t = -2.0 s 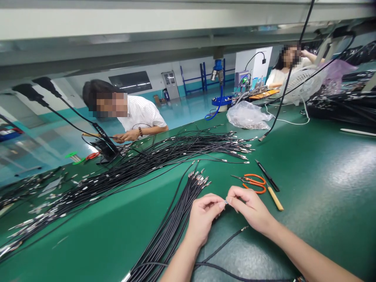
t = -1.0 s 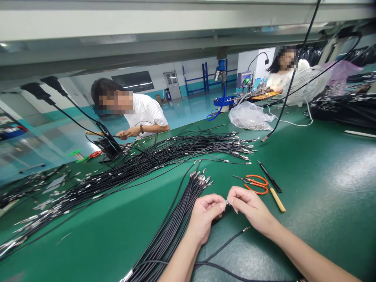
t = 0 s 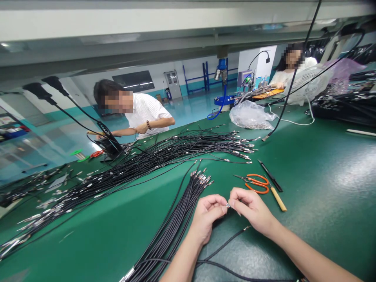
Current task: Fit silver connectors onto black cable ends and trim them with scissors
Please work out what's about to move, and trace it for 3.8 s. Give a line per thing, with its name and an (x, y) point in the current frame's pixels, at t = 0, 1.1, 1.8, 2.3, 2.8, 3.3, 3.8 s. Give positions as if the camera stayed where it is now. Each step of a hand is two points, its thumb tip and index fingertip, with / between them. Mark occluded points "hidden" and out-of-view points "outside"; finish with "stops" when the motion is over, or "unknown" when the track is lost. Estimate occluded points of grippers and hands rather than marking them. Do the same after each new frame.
black cable with silver connector: (227, 205) (229, 202) (220, 226) (226, 245) (244, 233) stops
black cable with silver connector: hidden hidden hidden hidden (212, 193) (224, 202) (224, 203)
left hand: (229, 210)/(229, 209) (229, 206)/(230, 209) (227, 223)/(230, 222) (199, 199)/(203, 193) (204, 199)/(208, 201) (222, 206)/(225, 210) (225, 206)/(225, 210)
right hand: (230, 201)/(237, 211) (234, 198)/(239, 205) (235, 222)/(235, 232) (238, 225)/(235, 233) (232, 216)/(232, 221) (225, 198)/(229, 209) (226, 199)/(232, 210)

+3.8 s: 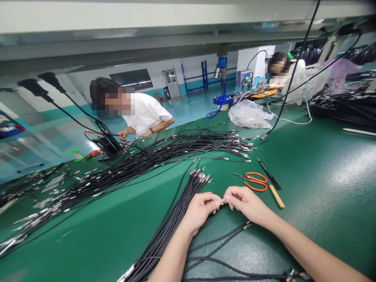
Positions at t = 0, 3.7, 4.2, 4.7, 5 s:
right hand: (225, 197)/(231, 208) (240, 145)/(239, 148) (181, 153)/(178, 149) outside outside

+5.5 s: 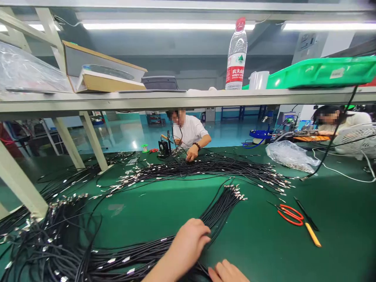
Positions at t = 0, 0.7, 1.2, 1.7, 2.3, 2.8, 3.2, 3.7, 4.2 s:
black cable with silver connector: hidden (260, 211) (269, 210) (270, 207) (270, 207) (269, 207) (268, 206) (269, 209) (283, 249)
left hand: (206, 238)/(211, 236) (232, 227)/(237, 227) (264, 217)/(267, 216) (269, 214)/(269, 215) (267, 213)/(267, 214) (267, 213)/(268, 215) (267, 211)/(267, 214) (270, 214)/(269, 219) (239, 209)/(242, 202)

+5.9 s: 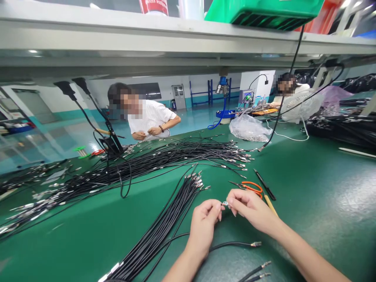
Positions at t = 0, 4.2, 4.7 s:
right hand: (228, 200)/(235, 212) (203, 153)/(201, 152) (195, 190)/(195, 190)

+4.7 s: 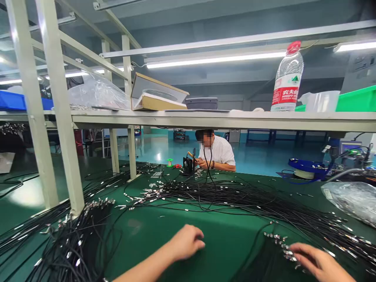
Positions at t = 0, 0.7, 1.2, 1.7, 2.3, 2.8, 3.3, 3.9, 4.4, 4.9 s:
black cable with silver connector: hidden hidden hidden hidden (299, 263) outside outside outside stops
left hand: (201, 243)/(203, 242) (148, 274)/outside outside outside (288, 270)/(293, 277) outside outside outside outside outside
right hand: (294, 254)/(287, 252) outside outside outside outside outside outside outside outside outside

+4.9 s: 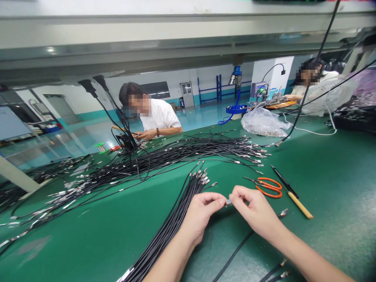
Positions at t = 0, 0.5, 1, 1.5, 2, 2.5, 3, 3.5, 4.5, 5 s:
orange-handled scissors: (266, 186) (266, 186) (260, 186) (252, 198) (253, 199) (252, 201) (252, 201) (252, 197) (253, 203) (253, 198)
black cable with silver connector: (227, 202) (226, 194) (228, 197) (230, 207) (231, 209) (232, 210) (232, 210) (231, 208) (233, 212) (231, 209)
left hand: (227, 202)/(229, 204) (224, 197)/(225, 201) (226, 199)/(227, 204) (228, 208)/(229, 210) stops
right hand: (231, 197)/(240, 208) (289, 174)/(287, 178) (269, 189)/(261, 187) (248, 206)/(243, 198) (250, 206)/(246, 202) (250, 207)/(246, 205) (249, 207)/(246, 206) (250, 204)/(247, 200) (252, 210)/(245, 206) (250, 203)/(247, 199)

